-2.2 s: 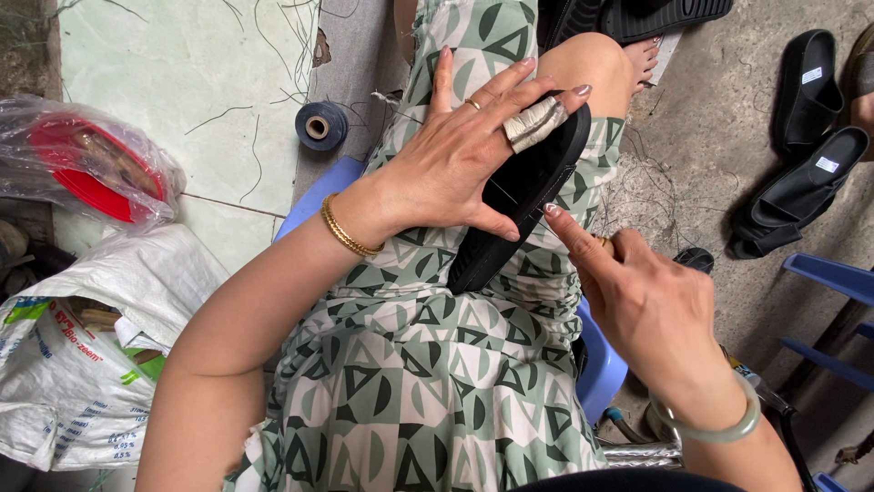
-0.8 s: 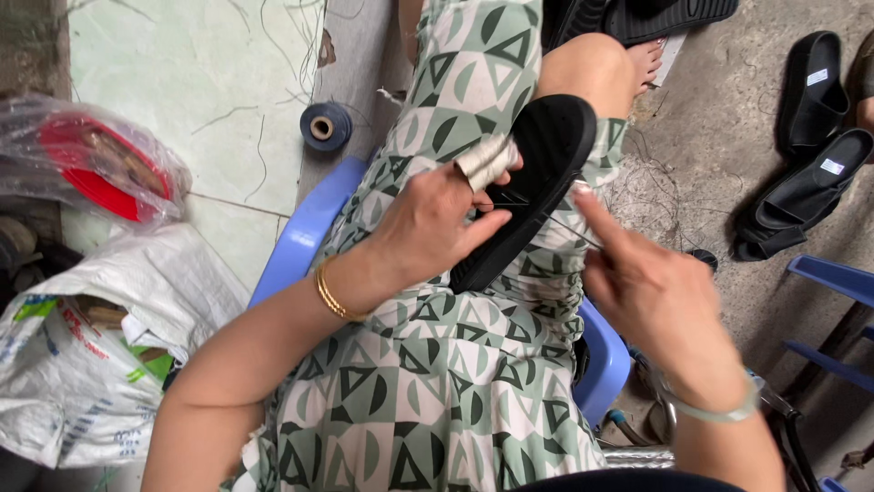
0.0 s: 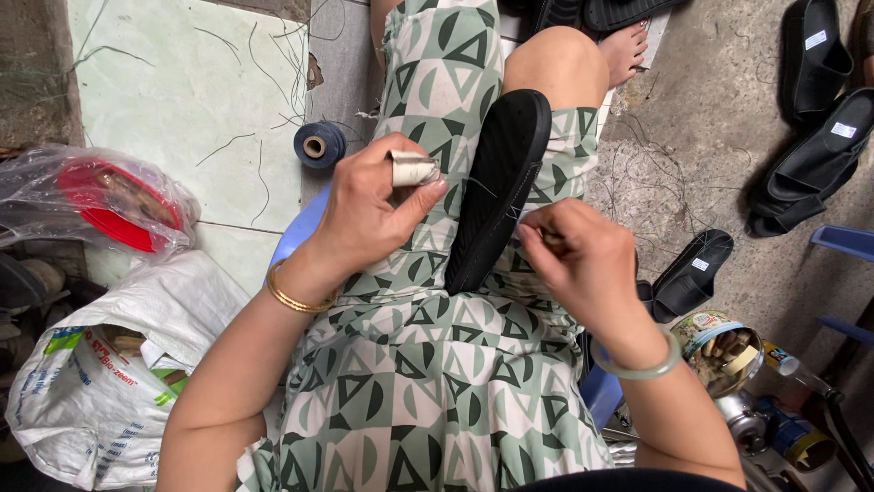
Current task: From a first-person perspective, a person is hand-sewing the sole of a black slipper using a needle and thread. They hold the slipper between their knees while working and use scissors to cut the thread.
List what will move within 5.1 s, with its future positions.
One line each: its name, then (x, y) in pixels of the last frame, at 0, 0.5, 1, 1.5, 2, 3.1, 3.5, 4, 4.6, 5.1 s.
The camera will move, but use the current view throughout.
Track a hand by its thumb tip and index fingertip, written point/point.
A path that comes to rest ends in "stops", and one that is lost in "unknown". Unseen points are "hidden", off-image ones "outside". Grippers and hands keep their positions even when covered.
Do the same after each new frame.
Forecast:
wooden-handled sewing awl: (552, 238) (594, 254) (573, 246) (567, 234) (529, 212) (689, 254) (640, 233) (628, 193) (598, 217) (641, 247)
length of dark sewing thread: (478, 186) (456, 174) (478, 188) (478, 188) (478, 188) (542, 220) (494, 197) (491, 182) (519, 195) (472, 158)
left hand: (444, 184)/(428, 190) (339, 5)/(330, 37) (495, 250)/(523, 119) (504, 240)/(529, 124) (518, 239)/(543, 96) (522, 240)/(476, 199) (457, 222)/(424, 217) (459, 199)/(433, 204) (481, 190)/(510, 180) outside
right hand: (524, 234)/(532, 241) (576, 248)/(582, 270) (563, 264)/(551, 201) (557, 245)/(538, 201) (542, 211)/(534, 165) (681, 266)/(671, 194) (609, 232)/(617, 254) (585, 202)/(594, 181) (557, 236)/(557, 241) (613, 242)/(614, 258)

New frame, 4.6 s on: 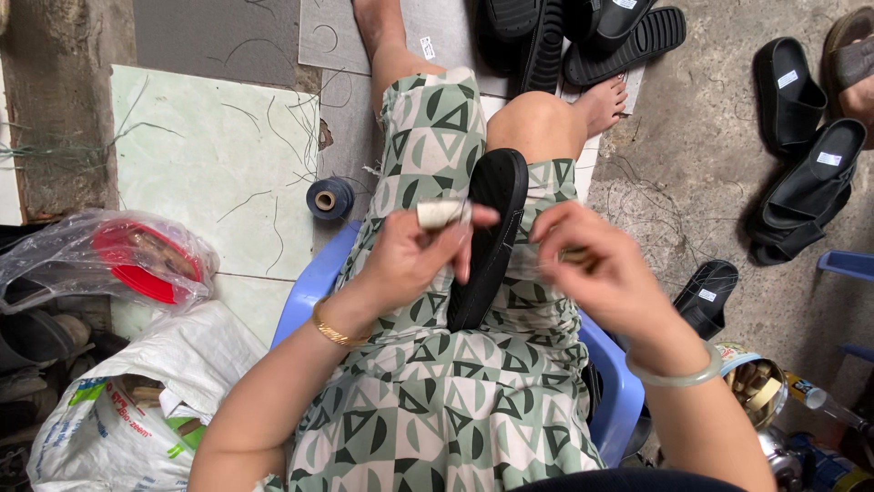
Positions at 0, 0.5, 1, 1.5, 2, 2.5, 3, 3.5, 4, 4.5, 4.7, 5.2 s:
wooden-handled sewing awl: (576, 256) (614, 281) (568, 272) (558, 262) (536, 243) (533, 245) (666, 292) (549, 251) (593, 252) (582, 268) (558, 257) (576, 247)
length of dark sewing thread: (498, 241) (456, 211) (464, 229) (464, 229) (464, 229) (475, 220) (475, 224) (475, 227) (454, 213) (473, 220) stops
left hand: (468, 236)/(493, 227) (351, 34)/(365, 59) (494, 268)/(490, 148) (504, 278)/(509, 176) (519, 280)/(516, 150) (472, 226)/(462, 226) (499, 254)/(468, 243) (445, 229)/(419, 238) (313, 50)/(313, 85) (486, 233)/(482, 150) (505, 274)/(483, 214) (504, 280)/(509, 157)
right hand: (541, 275)/(542, 279) (588, 278)/(593, 293) (565, 291)/(539, 243) (550, 282)/(527, 237) (533, 256)/(530, 207) (524, 254)/(522, 198) (670, 319)/(656, 280) (542, 261)/(531, 242) (568, 251)/(580, 275) (580, 284)/(563, 234) (554, 278)/(531, 230) (554, 262)/(526, 229)

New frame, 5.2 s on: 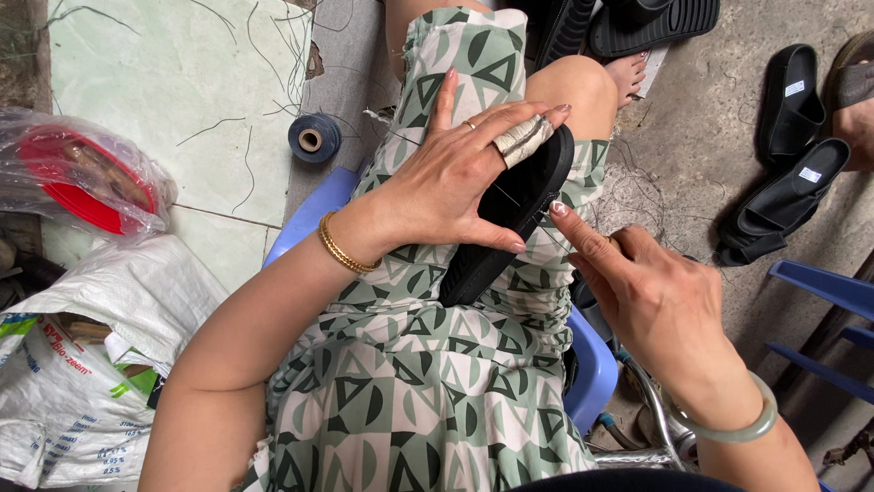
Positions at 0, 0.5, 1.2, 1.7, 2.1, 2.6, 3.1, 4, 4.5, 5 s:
wooden-handled sewing awl: (612, 245) (590, 249) (581, 233) (580, 240) (610, 329) (576, 246) (633, 250) (589, 251) (597, 242) (592, 235)
length of dark sewing thread: (505, 195) (505, 195) (526, 214) (519, 209) (547, 243) (512, 201) (502, 170) (519, 193) (519, 193) (522, 206)
left hand: (521, 266)/(558, 133) (518, 268)/(570, 127) (510, 254)/(495, 228) (503, 219)/(517, 173) (525, 253)/(481, 232) (483, 199)/(452, 212) outside/(391, 2) (524, 253)/(559, 119) (538, 260)/(572, 124) (507, 219)/(517, 158)
right hand: (581, 255)/(561, 217) (576, 272)/(584, 200) (570, 243)/(587, 198) (570, 244)/(571, 197) (592, 341)/(614, 347) (540, 254)/(548, 250) (602, 238)/(609, 259) (592, 265)/(567, 210) (585, 254)/(564, 181) (577, 247)/(596, 201)

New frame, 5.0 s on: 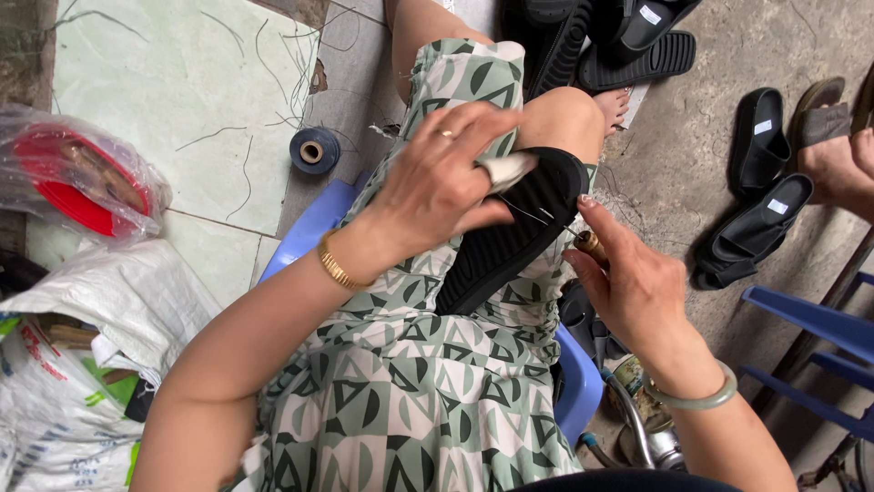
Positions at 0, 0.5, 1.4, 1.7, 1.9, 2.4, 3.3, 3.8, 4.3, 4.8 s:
wooden-handled sewing awl: (587, 243) (573, 236) (657, 311) (619, 261) (573, 248) (663, 242) (617, 250) (596, 254) (607, 229) (592, 233)
length of dark sewing thread: (526, 212) (525, 204) (545, 203) (542, 199) (534, 192) (555, 167) (497, 181) (523, 196) stops
left hand: (508, 225)/(521, 168) (505, 225)/(496, 219) (478, 198)/(448, 200) (479, 197)/(459, 196) (483, 183)/(467, 187) (476, 70)/(495, 104) (412, 100)/(420, 58) (530, 246)/(559, 133) (552, 257)/(571, 150) (536, 256)/(550, 168)
right hand: (573, 255)/(591, 212) (563, 240)/(572, 202) (610, 325)/(585, 315) (587, 257)/(582, 260) (547, 253)/(553, 253) (622, 253)/(624, 265) (644, 257)/(643, 212) (597, 265)/(569, 211) (625, 250)/(579, 190) (570, 246)/(577, 190)

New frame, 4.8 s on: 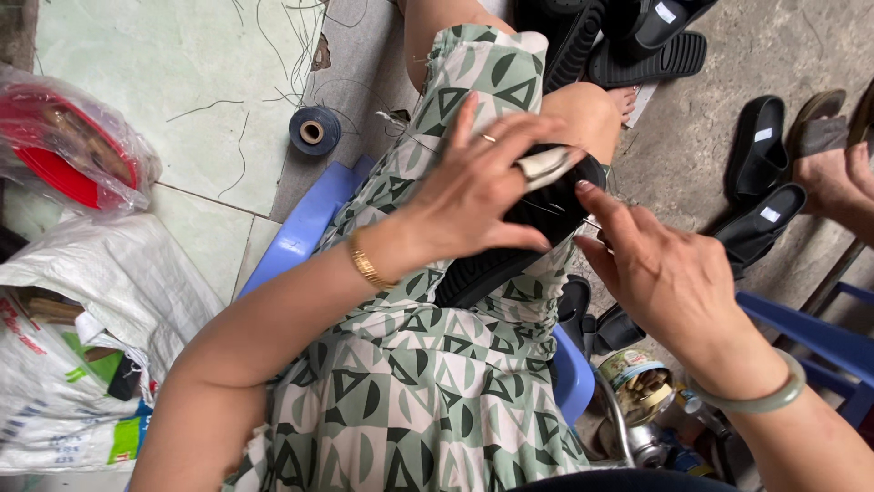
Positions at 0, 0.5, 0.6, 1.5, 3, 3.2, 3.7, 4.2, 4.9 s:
wooden-handled sewing awl: (602, 236) (599, 234) (602, 236) (651, 237) (624, 239) (665, 200) (631, 180) (734, 210) (604, 254)
length of dark sewing thread: (542, 209) (550, 211) (552, 212) (546, 211) (538, 218) (576, 245) (527, 251) (508, 191) (539, 199)
left hand: (544, 258)/(565, 169) (537, 237)/(525, 236) (534, 234)/(556, 163) (522, 216)/(490, 218) (525, 225)/(506, 224) (558, 367)/(561, 345) (486, 330)/(464, 337) (244, 72)/(233, 58) (547, 267)/(571, 150)
right hand: (579, 248)/(589, 192) (592, 240)/(601, 206) (597, 242)/(600, 210) (594, 259)/(600, 230) (575, 245)/(577, 243) (648, 155)/(661, 184) (591, 158)/(598, 176) (695, 235)/(706, 196) (589, 272)/(590, 225)

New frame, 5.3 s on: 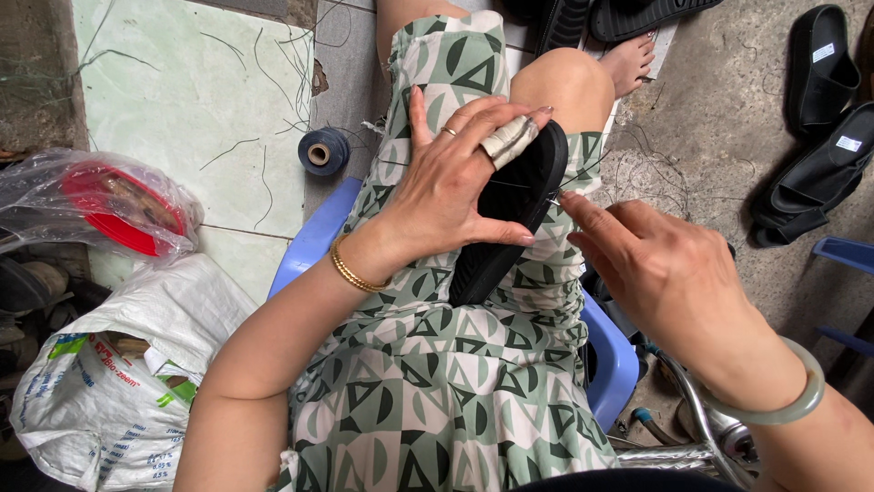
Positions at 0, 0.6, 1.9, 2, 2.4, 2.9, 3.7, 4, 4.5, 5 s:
wooden-handled sewing awl: (584, 225) (561, 203) (553, 214) (557, 208) (613, 221) (701, 278) (622, 288) (660, 264) (555, 265) (649, 240)
length of dark sewing thread: (508, 184) hidden (504, 208) (517, 206) (532, 217) (510, 219) (525, 206) (505, 210) (513, 210) hidden
left hand: (536, 255)/(541, 123) (547, 252)/(554, 125) (496, 208)/(510, 123) (504, 216)/(523, 132) (541, 246)/(531, 146) (496, 262)/(471, 221) (528, 272)/(517, 247) (476, 261)/(478, 259) outside outside
right hand: (580, 245)/(573, 201) (569, 211)/(559, 175) (567, 218)/(529, 182) (565, 213)/(528, 181) (590, 244)/(578, 193) (652, 277)/(646, 296) (581, 282)/(567, 238) (604, 257)/(612, 229) (522, 253)/(537, 283) (653, 198)/(621, 231)

